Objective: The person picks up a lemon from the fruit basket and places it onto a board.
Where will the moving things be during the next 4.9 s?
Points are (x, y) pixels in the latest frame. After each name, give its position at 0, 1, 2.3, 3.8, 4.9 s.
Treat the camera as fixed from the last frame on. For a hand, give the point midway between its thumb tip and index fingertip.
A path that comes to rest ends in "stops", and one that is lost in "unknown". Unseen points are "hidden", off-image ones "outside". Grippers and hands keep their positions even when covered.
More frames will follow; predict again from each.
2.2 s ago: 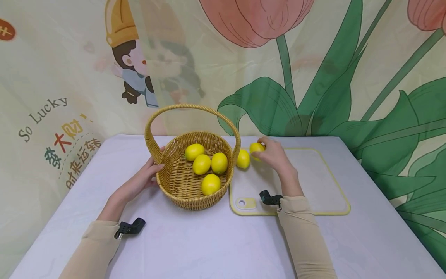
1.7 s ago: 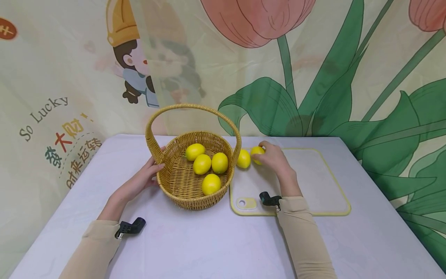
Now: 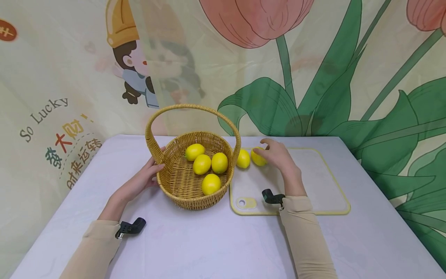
right hand: (257, 146) (259, 129) (251, 125) (212, 162) (205, 180)

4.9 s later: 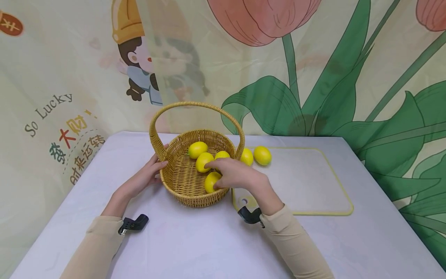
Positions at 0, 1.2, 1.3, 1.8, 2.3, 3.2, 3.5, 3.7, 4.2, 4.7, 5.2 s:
yellow lemon: (213, 182) (211, 182) (211, 182) (209, 182) (206, 183) (205, 178) (206, 176) (207, 174) (212, 169) (220, 162) (228, 155)
right hand: (208, 179) (207, 182) (208, 181) (206, 183) (202, 184) (204, 179) (205, 177) (206, 175) (211, 170) (218, 164) (226, 157)

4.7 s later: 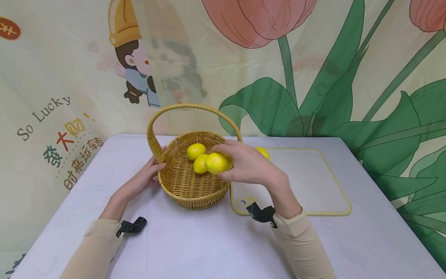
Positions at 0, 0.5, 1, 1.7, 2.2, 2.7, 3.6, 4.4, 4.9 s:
yellow lemon: (217, 163) (225, 156) (233, 152) (247, 144) (256, 141) (261, 140) (270, 141) (273, 145) (277, 149)
right hand: (215, 165) (223, 158) (230, 155) (244, 147) (253, 143) (257, 142) (267, 140) (273, 145) (276, 148)

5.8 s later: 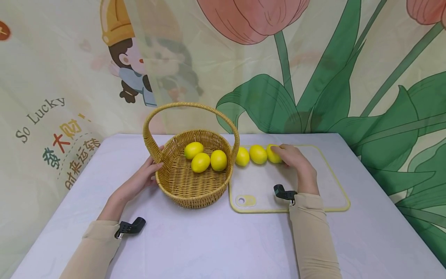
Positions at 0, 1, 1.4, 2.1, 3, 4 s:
right hand: (274, 153) (273, 153) (275, 148) (275, 137) (264, 131) (242, 143)

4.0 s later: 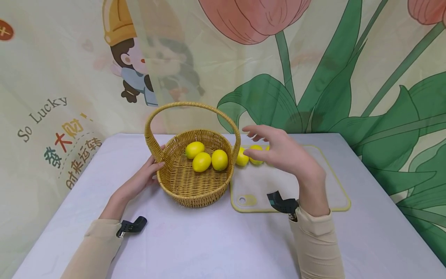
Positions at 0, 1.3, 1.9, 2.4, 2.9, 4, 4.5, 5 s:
yellow lemon: (220, 160) (220, 160) (220, 160) hidden hidden (205, 172) stops
right hand: (243, 142) (208, 166) (201, 169) (205, 164) (207, 162) (200, 173) stops

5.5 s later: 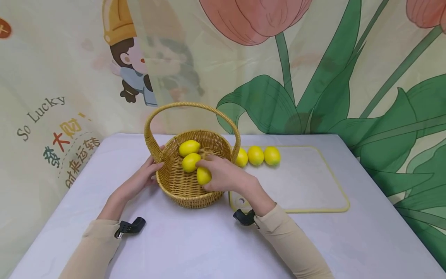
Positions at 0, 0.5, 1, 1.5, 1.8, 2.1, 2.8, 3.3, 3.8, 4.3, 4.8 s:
yellow lemon: (204, 175) (208, 175) (216, 177) (227, 176) (238, 174) (244, 174) (244, 181) stops
right hand: (200, 177) (202, 177) (209, 178) (220, 178) (231, 177) (238, 177) (242, 185) (240, 183) (239, 183) (239, 183) (239, 178)

